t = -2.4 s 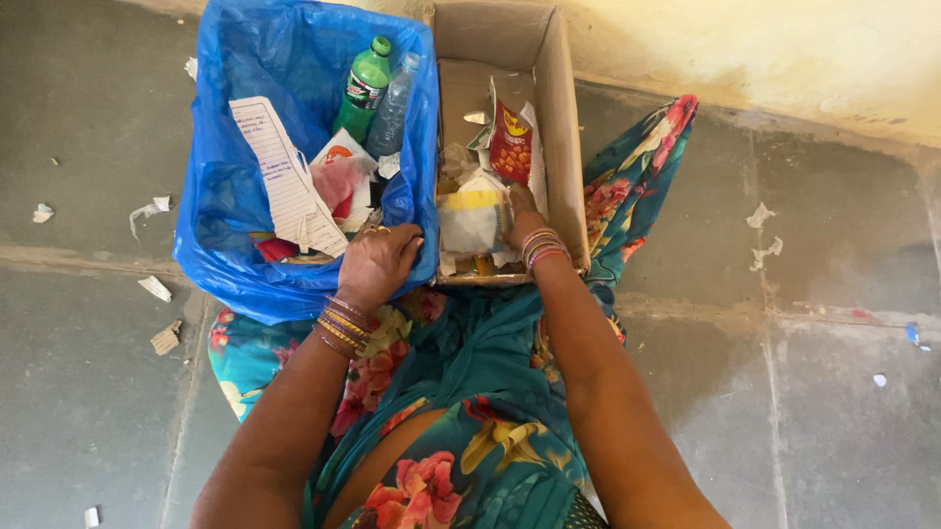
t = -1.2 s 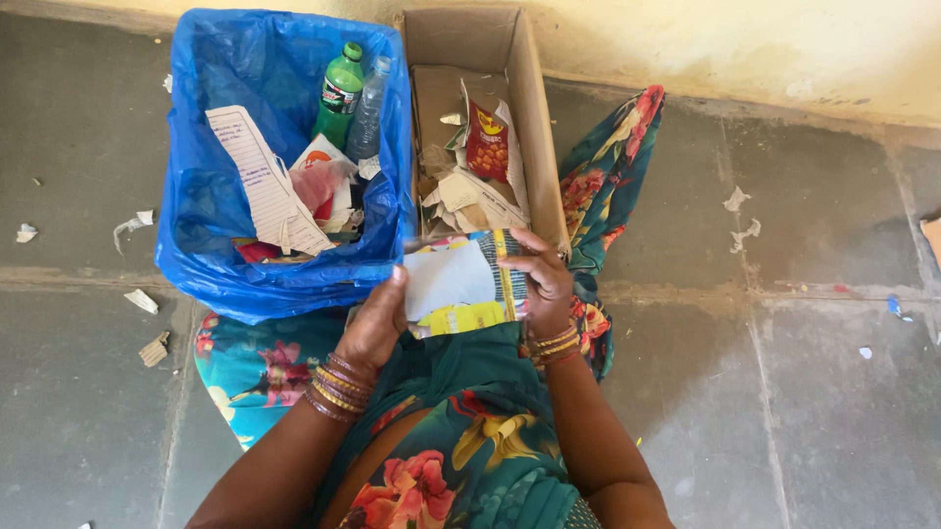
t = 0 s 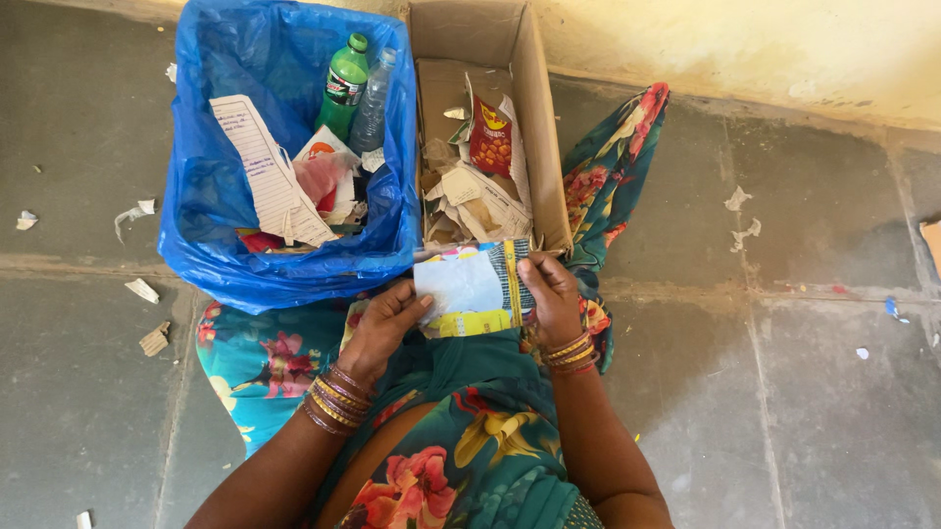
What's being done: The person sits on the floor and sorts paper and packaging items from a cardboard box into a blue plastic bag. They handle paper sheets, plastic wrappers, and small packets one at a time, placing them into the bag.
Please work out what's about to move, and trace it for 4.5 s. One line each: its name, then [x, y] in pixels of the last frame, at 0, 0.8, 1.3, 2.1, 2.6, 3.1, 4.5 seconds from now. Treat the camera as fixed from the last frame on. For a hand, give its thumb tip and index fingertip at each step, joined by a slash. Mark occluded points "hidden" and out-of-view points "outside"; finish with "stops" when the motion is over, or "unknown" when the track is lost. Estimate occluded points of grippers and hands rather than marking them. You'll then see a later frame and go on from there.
white and yellow printed packet: [472, 289] [475, 292] [354, 184] [321, 204] [314, 198] stops
left hand: [431, 299]/[443, 291] [438, 311]/[444, 281] [332, 223]/[324, 189] [296, 205]/[286, 192] [399, 229]/[395, 210] [397, 231]/[393, 219] [451, 213]/[441, 178]
right hand: [525, 264]/[517, 263] [523, 261]/[517, 263] [537, 259]/[522, 258] [567, 241]/[556, 239] [450, 222]/[455, 183] [465, 215]/[457, 196] [468, 232]/[465, 228]

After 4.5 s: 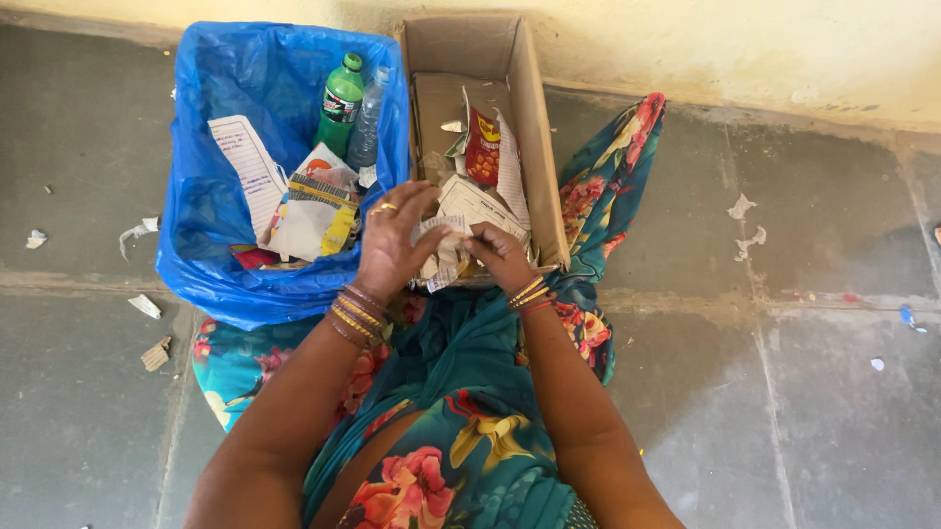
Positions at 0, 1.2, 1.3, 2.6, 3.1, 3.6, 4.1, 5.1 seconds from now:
white paper note with writing: [443, 228] [406, 217] [402, 215] [320, 200] [357, 168] stops
brownish translucent tape strip: [447, 260] [456, 239] [455, 238] [463, 195] [473, 238] [470, 250] [479, 255] [316, 170]
left hand: [445, 227]/[435, 193] [393, 221]/[388, 197] [389, 221]/[384, 199] [336, 227]/[327, 206] [469, 273]/[464, 246] [471, 274]/[462, 259] [464, 283]/[460, 279] [307, 217]/[307, 202]
right hand: [467, 245]/[464, 240] [477, 234]/[473, 232] [479, 232]/[474, 231] [487, 223]/[485, 220] [478, 236]/[490, 223] [472, 245]/[480, 227] [482, 239]/[501, 192] [498, 220]/[495, 200]

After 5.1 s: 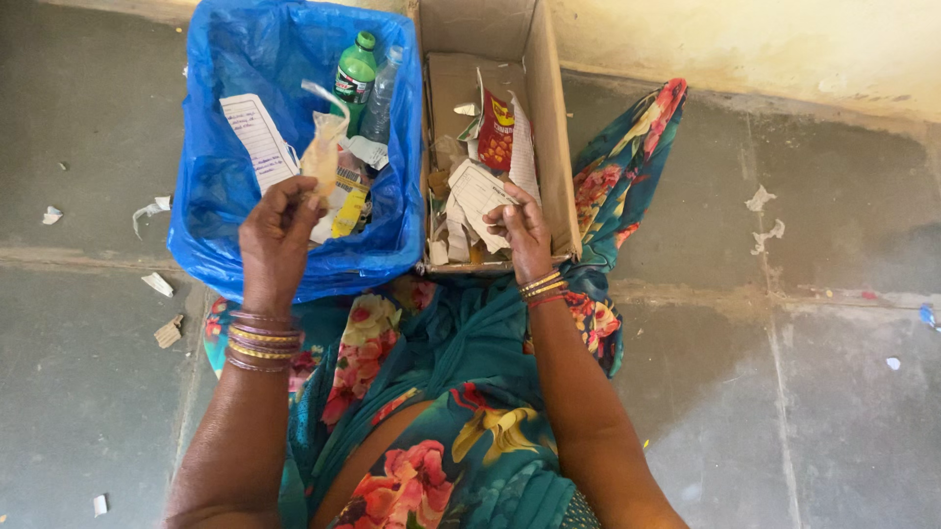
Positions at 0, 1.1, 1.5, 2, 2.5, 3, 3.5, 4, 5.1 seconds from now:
brownish translucent tape strip: [324, 151] [282, 199] stops
narrow white paper strip: hidden hidden [462, 208] [452, 224] [447, 226] [375, 175] hidden hidden hidden
left hand: [315, 200]/[314, 185] [386, 219]/[382, 213] [386, 219]/[382, 215] [434, 238]/[429, 202] [421, 220]/[421, 213] [353, 194]/[341, 179] [378, 196]/[364, 171] [387, 191]/[388, 183] [431, 225]/[440, 208]
right hand: [509, 207]/[507, 187] [452, 217]/[437, 206] [452, 215]/[452, 204] [469, 224]/[465, 220] [470, 228]/[465, 227] [467, 229]/[461, 223] [435, 265]/[430, 233] [438, 226]/[433, 213] [454, 222]/[453, 217]

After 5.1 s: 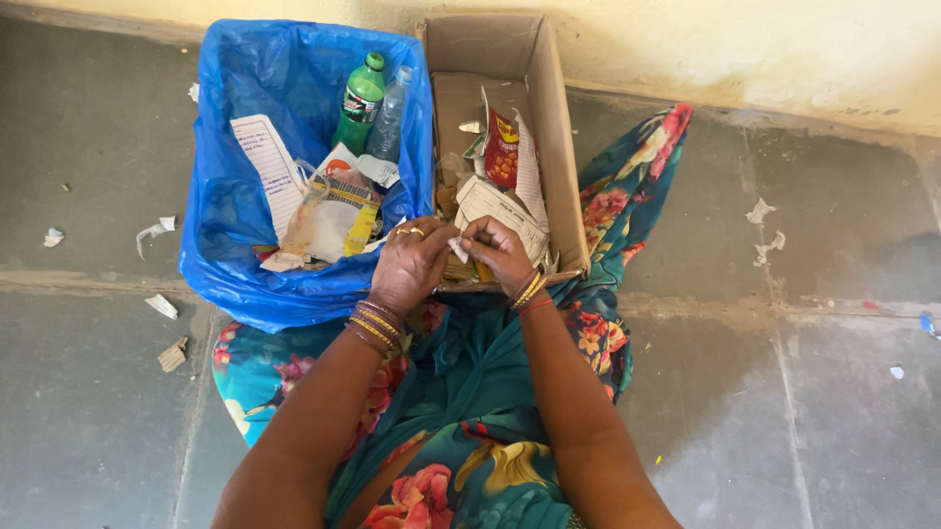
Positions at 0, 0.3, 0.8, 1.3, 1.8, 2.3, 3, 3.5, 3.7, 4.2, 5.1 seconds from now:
small crumpled white paper scrap: [459, 248] [456, 243] [457, 244] [459, 238] [390, 188] [379, 180] stops
left hand: [445, 246]/[455, 229] [441, 242]/[447, 225] [441, 244]/[449, 225] [443, 241]/[448, 225] [383, 203]/[368, 175] [404, 207]/[393, 186] [411, 209]/[412, 206] [414, 209]/[414, 207] [414, 209]/[414, 207] [418, 211]/[418, 209] [444, 234]/[440, 223]
right hand: [466, 241]/[464, 237] [464, 244]/[458, 231] [461, 247]/[459, 238] [472, 234]/[472, 233] [480, 221]/[476, 213] [466, 279]/[465, 276] [457, 245]/[458, 245] [460, 278]/[443, 271] [455, 274]/[454, 263] [470, 243]/[471, 238] [480, 234]/[472, 233]

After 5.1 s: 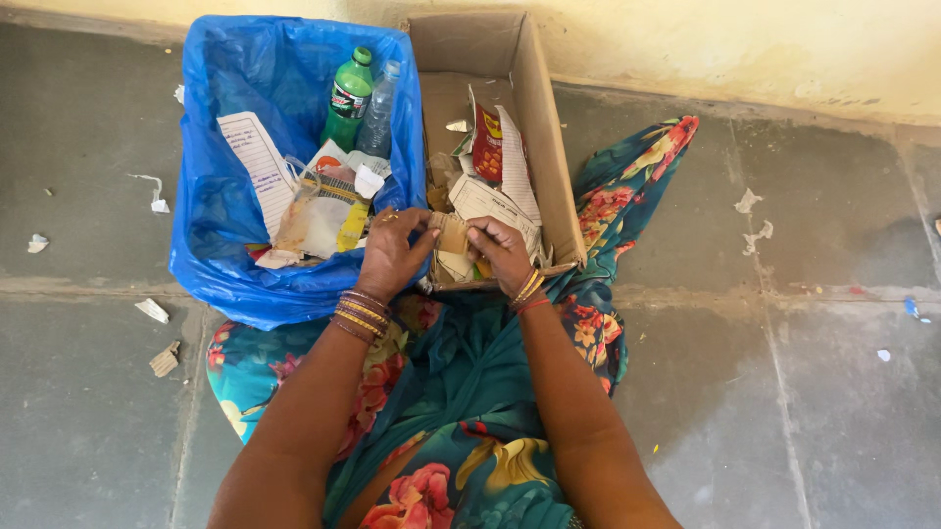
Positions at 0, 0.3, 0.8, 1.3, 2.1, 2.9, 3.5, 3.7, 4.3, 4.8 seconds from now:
square brown cardboard piece: [450, 234] [451, 227] [448, 226] [447, 232] [448, 232] [340, 173] [348, 214] stops
left hand: [435, 233]/[431, 222] [435, 230]/[432, 219] [431, 231]/[430, 201] [423, 227]/[433, 203] [435, 233]/[431, 217] [390, 204]/[371, 175] [410, 213]/[409, 198] [416, 217]/[415, 199] [425, 223]/[424, 203] [425, 224]/[424, 204]
right hand: [471, 232]/[463, 231] [468, 236]/[463, 225] [471, 235]/[465, 223] [469, 235]/[463, 226] [470, 233]/[464, 224] [484, 220]/[480, 207] [483, 219]/[478, 206] [478, 192]/[479, 176] [426, 193]/[427, 156] [432, 197]/[435, 179]

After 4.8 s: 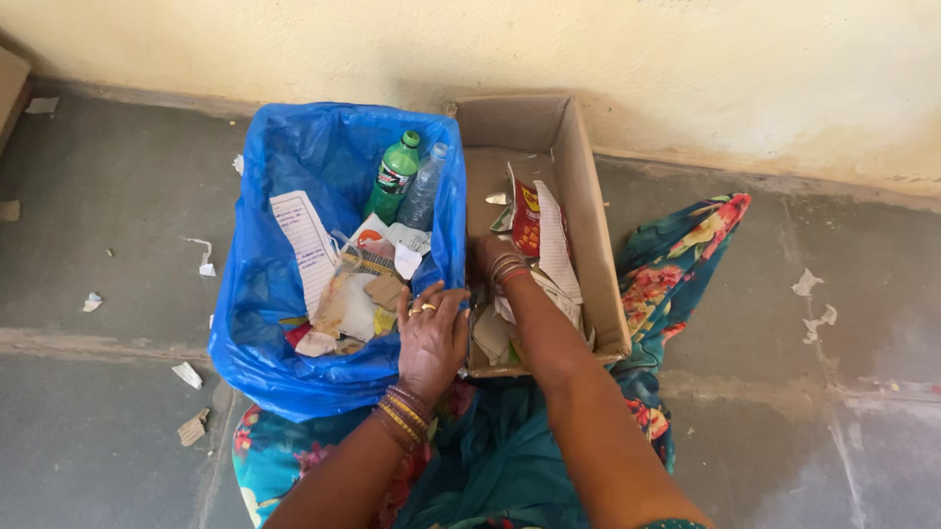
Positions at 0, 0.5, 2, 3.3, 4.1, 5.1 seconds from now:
small orange-brown cardboard scrap: hidden [522, 266] [510, 311] [486, 303] [459, 294] [393, 323]
clear plastic film scrap: hidden [533, 305] [510, 345] [508, 340] [509, 340] [497, 323]
left hand: [465, 314]/[464, 294] [469, 315]/[468, 299] [451, 297]/[446, 288] [478, 309]/[474, 299] [460, 305]/[460, 291] [493, 338]/[490, 330]
right hand: [468, 268]/[472, 249] [536, 262]/[531, 253] [525, 312]/[523, 295] [517, 318]/[520, 292] [527, 310]/[530, 285] [506, 311]/[506, 307]

